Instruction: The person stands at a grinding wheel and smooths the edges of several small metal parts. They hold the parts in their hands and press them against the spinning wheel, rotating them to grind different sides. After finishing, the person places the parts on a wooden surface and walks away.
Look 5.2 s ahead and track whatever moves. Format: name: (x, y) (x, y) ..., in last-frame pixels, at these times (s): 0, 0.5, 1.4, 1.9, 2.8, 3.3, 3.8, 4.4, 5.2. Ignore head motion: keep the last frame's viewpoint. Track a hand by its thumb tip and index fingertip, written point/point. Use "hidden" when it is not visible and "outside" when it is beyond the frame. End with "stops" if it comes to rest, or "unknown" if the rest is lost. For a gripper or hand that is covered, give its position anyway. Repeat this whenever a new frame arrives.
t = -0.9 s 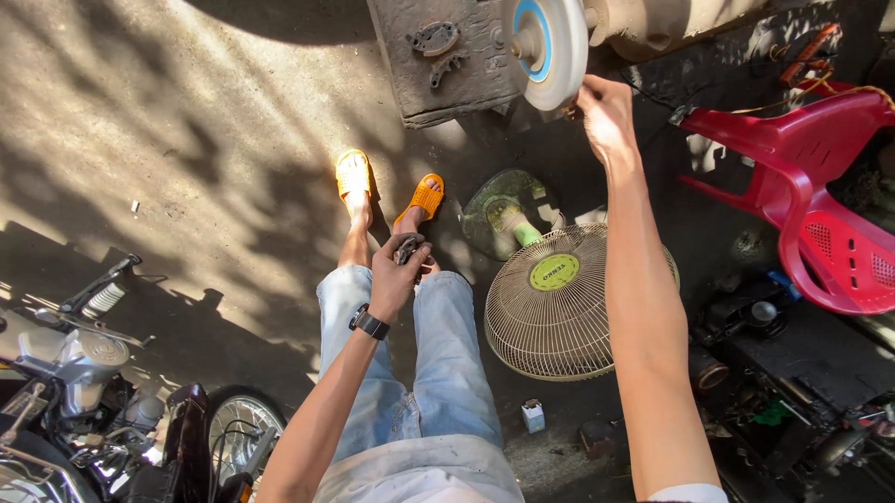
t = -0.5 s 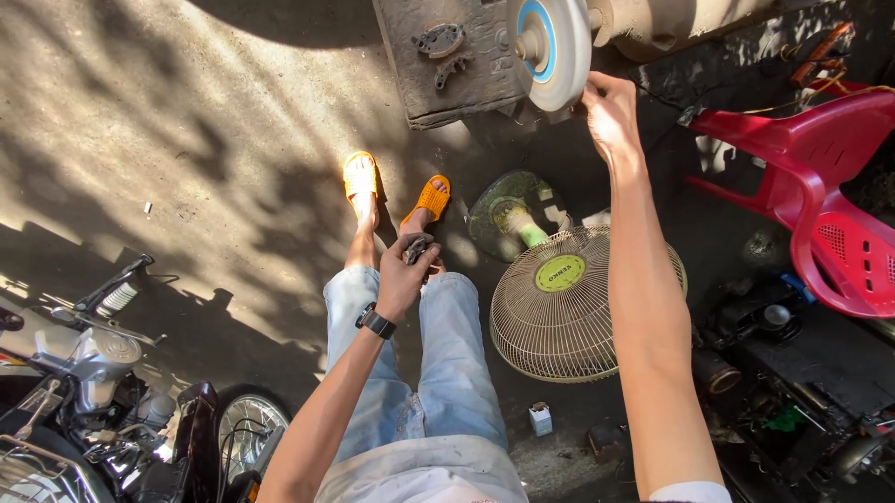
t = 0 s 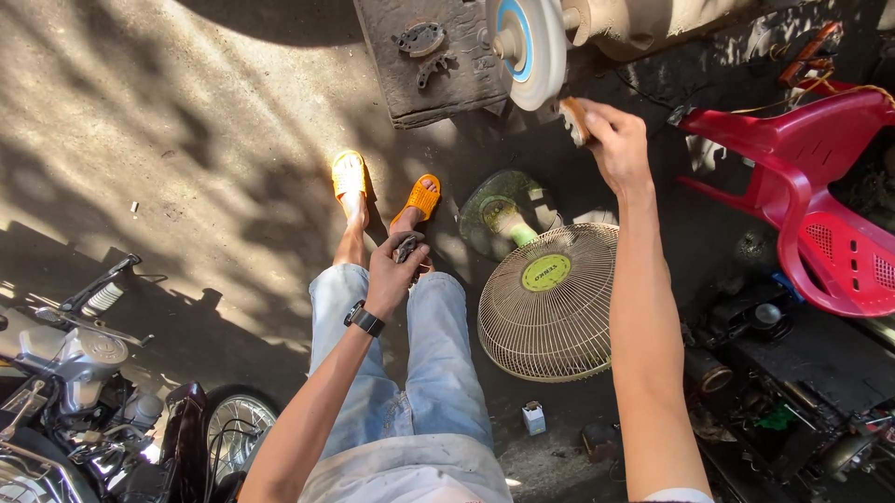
bunch of small dark metal parts: (406, 249) (402, 252) (491, 225) (399, 248) (307, 194) hidden hidden (322, 457) (236, 376)
green electric fan: (555, 291) (555, 291) (555, 291) (555, 291) (538, 274) (518, 246) (541, 250) (609, 281) (624, 295)
left hand: (427, 246)/(422, 236) (419, 248)/(418, 239) (508, 232)/(513, 222) (415, 250)/(409, 247) (317, 216)/(300, 219) unknown
right hand: (581, 114)/(572, 104) (568, 100)/(559, 90) (585, 192)/(584, 172) (571, 105)/(560, 91) (554, 405)/(556, 390) (587, 334)/(577, 331) (664, 359)/(635, 357) (718, 396)/(713, 419) (686, 366)/(690, 364)

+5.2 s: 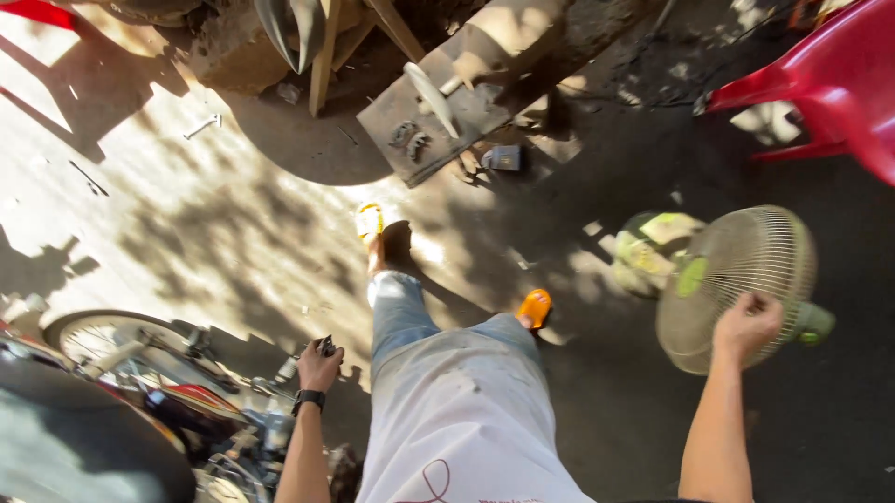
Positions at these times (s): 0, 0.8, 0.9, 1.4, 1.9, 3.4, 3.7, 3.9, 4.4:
bunch of small dark metal parts: (326, 347) (355, 137) (367, 141) (307, 183) (271, 198) hidden hidden outside outside
green electric fan: (730, 286) hidden hidden hidden hidden (680, 267) (680, 267) hidden hidden
pair of curved gray metal parts: (410, 140) (412, 140) (409, 136) (410, 135) (409, 128) outside outside outside outside
left hand: (339, 349)/(333, 347) (364, 150)/(357, 139) (375, 154)/(369, 143) (317, 193)/(311, 187) (286, 209)/(276, 204) unknown
right hand: (743, 299)/(747, 295) (414, 156)/(431, 138) (410, 158)/(432, 143) (404, 138)/(424, 145) (391, 123)/(415, 128) outside outside outside outside

